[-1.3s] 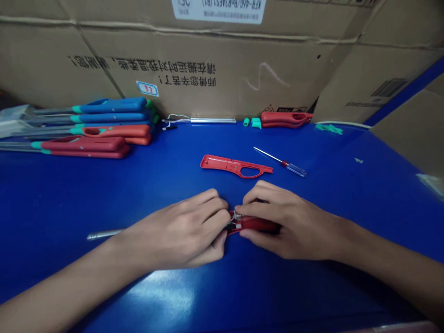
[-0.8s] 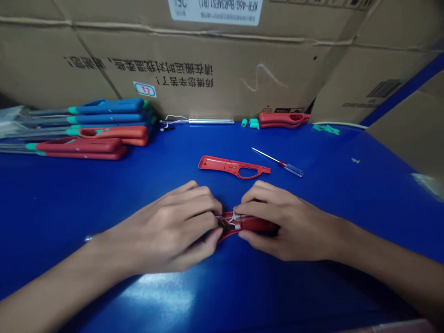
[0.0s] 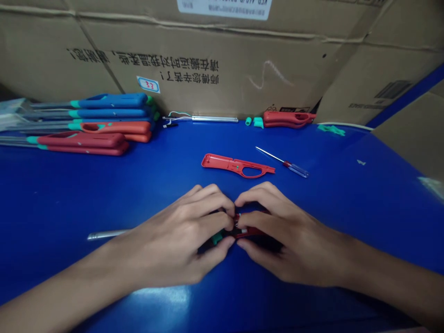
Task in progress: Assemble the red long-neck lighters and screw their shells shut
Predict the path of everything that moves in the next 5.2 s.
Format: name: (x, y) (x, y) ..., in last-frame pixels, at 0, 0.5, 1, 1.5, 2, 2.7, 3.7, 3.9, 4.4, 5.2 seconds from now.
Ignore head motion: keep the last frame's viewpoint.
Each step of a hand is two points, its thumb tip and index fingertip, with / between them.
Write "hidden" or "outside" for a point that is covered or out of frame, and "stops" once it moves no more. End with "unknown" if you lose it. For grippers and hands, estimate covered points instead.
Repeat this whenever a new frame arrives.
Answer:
red long-neck lighter body with green trigger: (234, 230) (234, 231) (233, 231) (234, 232) (232, 226) (227, 205) (227, 209) (229, 209) (230, 212) (230, 212)
left hand: (230, 235)/(234, 236) (231, 236)/(236, 240) (230, 237)/(238, 239) (228, 233)/(231, 245) (228, 234)/(236, 241) (224, 214)/(231, 207) (228, 213)/(234, 212) (228, 214)/(236, 213) (227, 219)/(236, 215) (225, 222)/(235, 216)
right hand: (245, 238)/(239, 235) (242, 234)/(242, 237) (241, 236)/(235, 239) (240, 240)/(241, 244) (243, 240)/(244, 236) (245, 210)/(241, 211) (244, 216)/(240, 221) (245, 215)/(245, 224) (244, 220)/(243, 224) (245, 217)/(242, 224)

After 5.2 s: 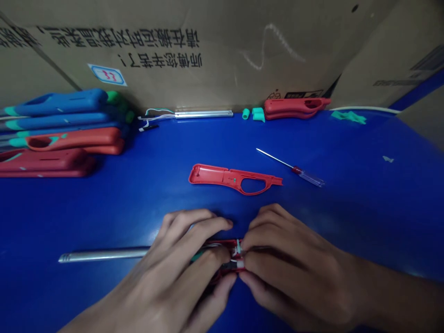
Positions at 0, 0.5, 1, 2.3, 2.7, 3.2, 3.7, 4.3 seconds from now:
left hand: (222, 270)/(235, 263) (230, 264)/(239, 255) (225, 265)/(235, 257) (178, 258)/(191, 260) (187, 255)/(197, 263) (192, 255)/(200, 269) (196, 255)/(199, 266) (193, 255)/(213, 264)

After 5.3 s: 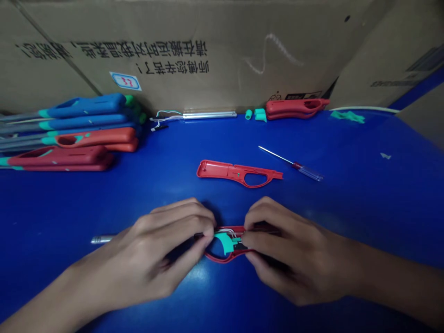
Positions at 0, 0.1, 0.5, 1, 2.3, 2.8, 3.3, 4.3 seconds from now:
red long-neck lighter body with green trigger: (230, 241) (230, 242) (230, 242) (230, 242) (236, 237) (237, 235) (242, 237) (240, 243)
left hand: (208, 237)/(216, 243) (208, 238)/(218, 242) (205, 240)/(216, 243) (207, 235)/(216, 241) (219, 251)/(230, 242) (221, 246)/(235, 239) (223, 252)/(234, 239) (217, 254)/(230, 240)
right hand: (256, 250)/(244, 253) (255, 252)/(245, 254) (256, 253)/(245, 252) (254, 251)/(243, 252) (256, 241)/(243, 239) (256, 239)/(244, 233) (258, 244)/(251, 240) (256, 244)/(253, 247)

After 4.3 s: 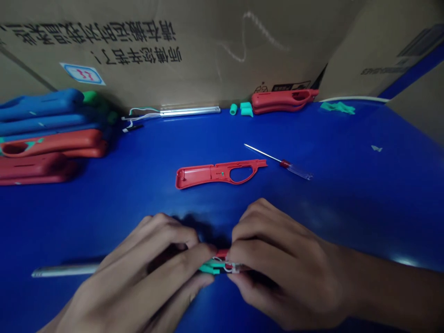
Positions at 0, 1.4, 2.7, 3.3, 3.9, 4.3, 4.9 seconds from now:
red long-neck lighter body with green trigger: (220, 263) (217, 258) (212, 257) (211, 254) (210, 253) (212, 253) (217, 254)
left hand: (193, 278)/(208, 260) (192, 269)/(219, 248) (198, 274)/(213, 250) (197, 269)/(214, 247) (199, 269)/(213, 240) (195, 255)/(211, 253) (201, 260)/(221, 255)
right hand: (238, 263)/(235, 266) (233, 262)/(225, 258) (237, 250)/(224, 259) (238, 248)/(227, 260) (242, 254)/(226, 251) (241, 251)/(223, 246) (243, 248)/(228, 253)

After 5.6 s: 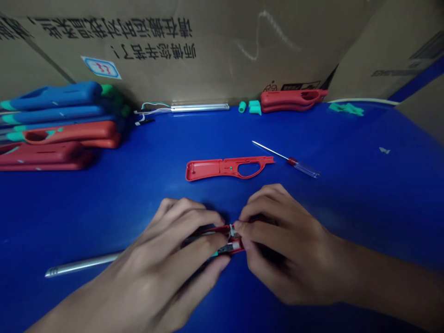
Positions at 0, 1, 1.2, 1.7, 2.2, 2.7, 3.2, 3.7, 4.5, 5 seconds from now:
red long-neck lighter body with green trigger: (226, 241) (222, 241) (220, 247) (213, 242) (204, 250) (215, 245) (224, 241) (226, 238) stops
red lighter shell half: (230, 167) (230, 167) (230, 167) (230, 167) (230, 167) (226, 167) (235, 165) (246, 174) (195, 174) (189, 174)
left hand: (213, 253)/(232, 248) (216, 260)/(217, 234) (215, 268)/(212, 242) (212, 274)/(212, 237) (212, 286)/(209, 231) (163, 269)/(165, 253) (177, 265)/(186, 248) (183, 242)/(193, 242) (203, 240)/(211, 236) (205, 235)/(210, 238)
right hand: (250, 238)/(246, 247) (254, 237)/(242, 238) (250, 238)/(248, 251) unknown

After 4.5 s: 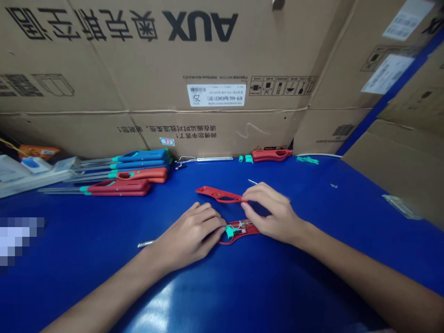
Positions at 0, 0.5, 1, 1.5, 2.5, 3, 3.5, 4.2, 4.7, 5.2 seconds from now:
red long-neck lighter body with green trigger: (236, 229) (236, 231) (236, 232) (236, 233) (235, 231) (224, 237) (232, 232) stops
red lighter shell half: (219, 194) (212, 197) (209, 201) (209, 202) (281, 227) (264, 273) (247, 217) (243, 229) stops
left hand: (223, 228)/(226, 231) (223, 226)/(225, 233) (225, 226)/(227, 232) (221, 249)/(219, 238) (225, 239)/(225, 225) (230, 236)/(232, 226) (211, 234)/(209, 222) (208, 236)/(206, 234) (209, 234)/(212, 231) (210, 234)/(211, 230)
right hand: (247, 203)/(242, 205) (237, 210)/(234, 213) (236, 210)/(234, 214) (237, 209)/(235, 213) (265, 182)/(268, 168) (228, 235)/(238, 224) (247, 230)/(233, 213) (243, 245)/(227, 231) (239, 249)/(223, 228) (239, 247)/(223, 226)

